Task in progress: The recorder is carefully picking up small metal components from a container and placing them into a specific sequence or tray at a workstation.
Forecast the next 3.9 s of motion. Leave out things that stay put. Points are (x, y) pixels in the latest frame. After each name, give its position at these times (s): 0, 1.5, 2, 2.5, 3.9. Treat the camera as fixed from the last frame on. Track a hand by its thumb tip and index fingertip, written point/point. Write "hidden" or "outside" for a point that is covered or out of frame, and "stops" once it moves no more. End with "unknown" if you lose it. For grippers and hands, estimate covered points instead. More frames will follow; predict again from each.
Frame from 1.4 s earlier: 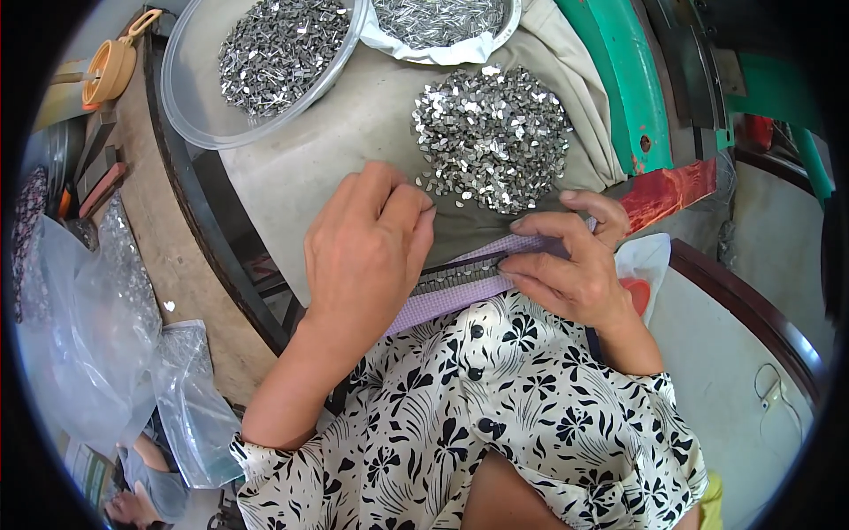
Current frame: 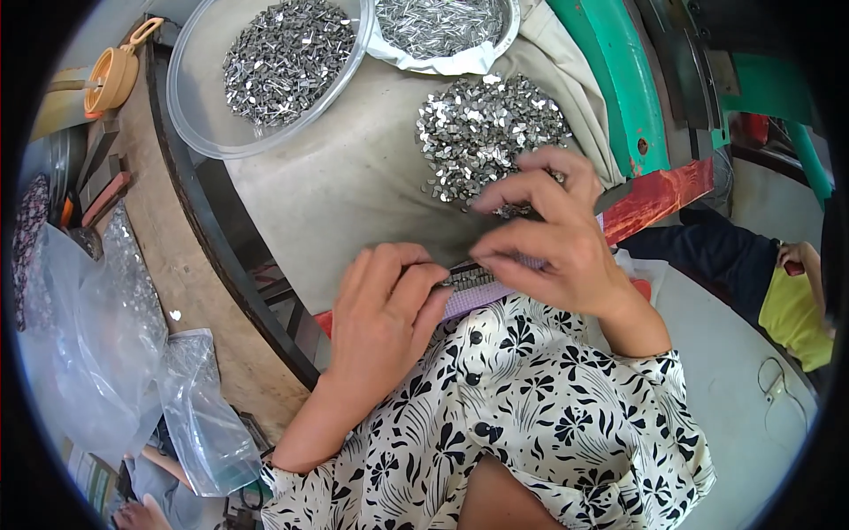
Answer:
left hand: (439, 294)/(437, 276) (430, 306)/(428, 280) (425, 305)/(420, 279) (429, 299)/(423, 275) (420, 305)/(408, 279)
right hand: (494, 263)/(489, 251) (507, 292)/(508, 265) (516, 281)/(517, 258) (493, 277)/(497, 273) (508, 283)/(506, 267)

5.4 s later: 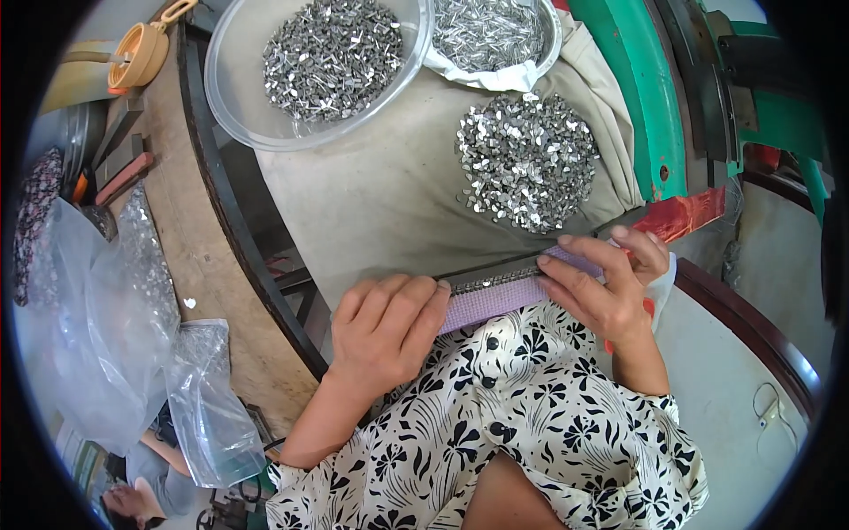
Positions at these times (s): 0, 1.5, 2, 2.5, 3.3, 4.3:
slotted dark metal jig bar: (486, 280) (482, 257) (483, 254) (483, 259) (483, 260) (492, 267)
left hand: (433, 302)/(437, 288) (429, 280)/(427, 255) (431, 280)/(428, 253) (426, 280)/(427, 255) (422, 281)/(426, 256) (457, 311)/(471, 285)
right hand: (546, 280)/(547, 266) (534, 268)/(548, 245) (534, 266)/(547, 243) (533, 271)/(547, 247) (532, 273)/(546, 246) (527, 75)/(522, 55)

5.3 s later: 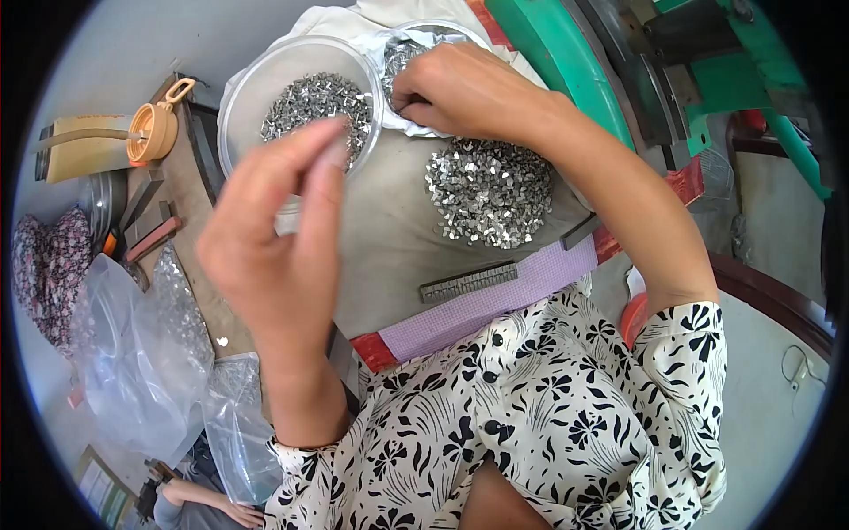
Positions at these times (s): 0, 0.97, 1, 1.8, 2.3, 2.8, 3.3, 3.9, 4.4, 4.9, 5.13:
slotted dark metal jig bar: (467, 282) (467, 282) (467, 282) (467, 282) (467, 282) (467, 282) (442, 293) (435, 295) (435, 295) (428, 300) (426, 300)
small bunch of thin metal pins: hidden (442, 64) (441, 64) (443, 55) (450, 79) hidden hidden (433, 295) (440, 258) (413, 293) (411, 293)
left hand: (332, 156)/(329, 122) (421, 63)/(412, 54) (421, 63)/(412, 57) (423, 66)/(427, 63) (418, 126)/(415, 98) (416, 295)/(412, 267) (421, 314)/(412, 289) (424, 306)/(418, 307) (406, 307)/(391, 291) (416, 318)/(397, 300) (417, 317)/(397, 302)
right hand: (417, 107)/(412, 100) (446, 55)/(431, 60) (447, 57)/(431, 63) (445, 53)/(440, 67) (453, 81)/(458, 81) (460, 267)/(456, 256) (456, 264)/(454, 256) (431, 305)/(432, 293) (453, 261)/(454, 253) (427, 293)/(427, 283) (426, 294)/(427, 283)

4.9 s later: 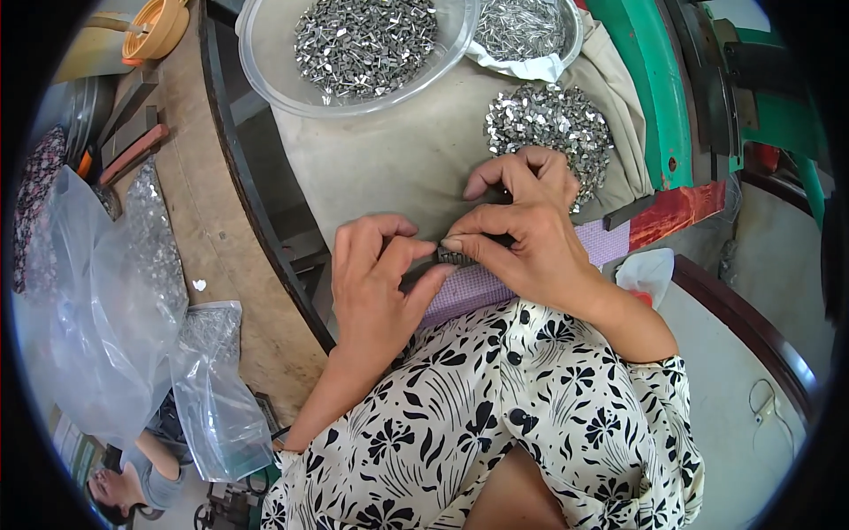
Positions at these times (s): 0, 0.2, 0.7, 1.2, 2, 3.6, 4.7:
small bunch of thin metal pins: (442, 245) (440, 244) (438, 246) (440, 246) (453, 244) (503, 241) (523, 234)
right hand: (459, 248)/(461, 236) (457, 249)/(461, 236) (457, 251)/(456, 233) (461, 251)/(463, 235) (470, 248)/(477, 232) (518, 247)/(527, 230) (532, 243)/(539, 227)

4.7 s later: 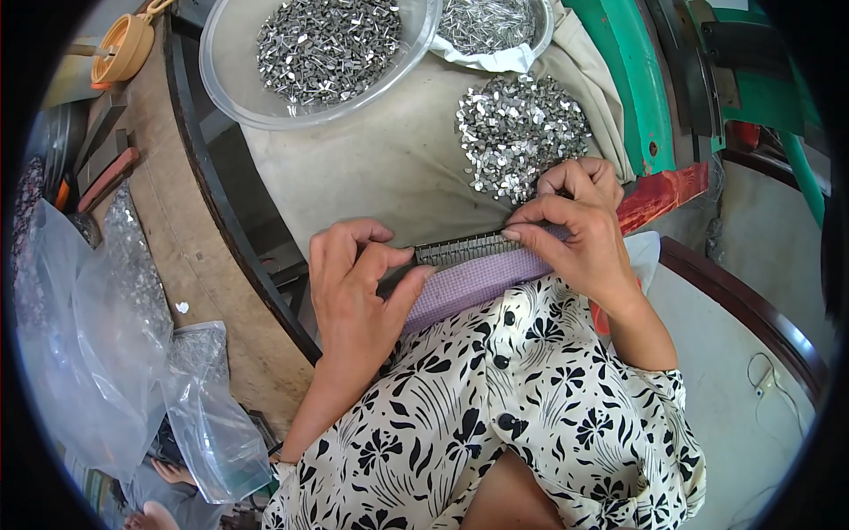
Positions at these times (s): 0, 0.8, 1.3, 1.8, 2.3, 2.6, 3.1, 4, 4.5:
slotted dark metal jig bar: hidden (464, 246) (466, 246) (469, 240) (457, 243) (458, 254) (454, 242) (485, 255) (654, 198)
flat dark metal cover plate: hidden hidden hidden (603, 205) (531, 234) (466, 245) (461, 251) (486, 250) (662, 194)
right hand: (513, 240)/(519, 224) (546, 205)/(553, 194) (583, 136)/(587, 114) (611, 218)/(618, 193) (560, 250)/(565, 219) (504, 258)/(500, 230) (498, 264)/(490, 234) (528, 262)/(534, 235) (662, 223)/(684, 207)

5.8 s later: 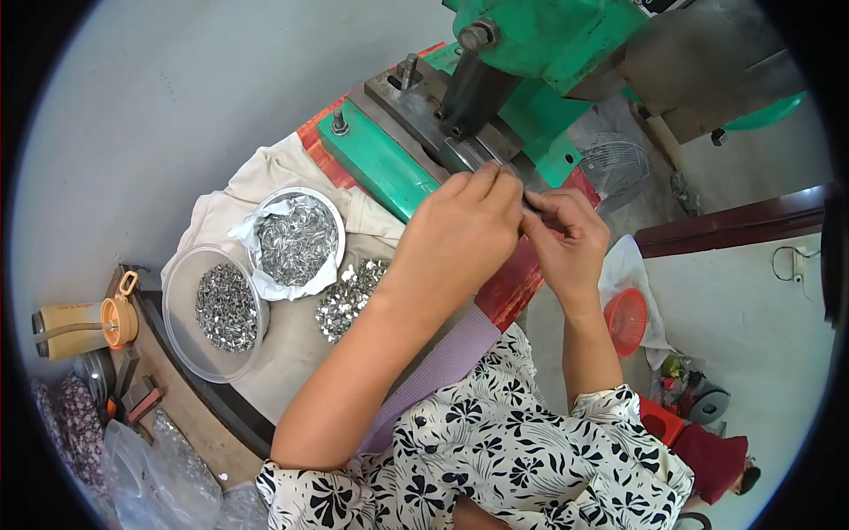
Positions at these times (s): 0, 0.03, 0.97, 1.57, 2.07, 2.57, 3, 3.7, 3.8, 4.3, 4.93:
slotted dark metal jig bar: (520, 199) (519, 197) (501, 176) (476, 182) (456, 161) (457, 156) (459, 154) (450, 154) (462, 154) (476, 187) (485, 183)
flat dark metal cover plate: (520, 193) (519, 192) (503, 172) (480, 177) (460, 157) (460, 152) (462, 150) (453, 150) (466, 150) (481, 183) (490, 178)
left hand: (495, 226)/(509, 191) (493, 224)/(508, 188) (484, 226)/(508, 186) (489, 221)/(437, 142) (478, 189)/(426, 120) (474, 174)/(425, 106) (478, 175)/(426, 109) (461, 171)/(412, 104) (473, 168)/(425, 102) (490, 219)/(441, 144) (496, 228)/(446, 147)
right hand: (527, 217)/(535, 199) (526, 215)/(533, 195) (516, 146)/(508, 142) (756, 124)/(741, 95) unknown

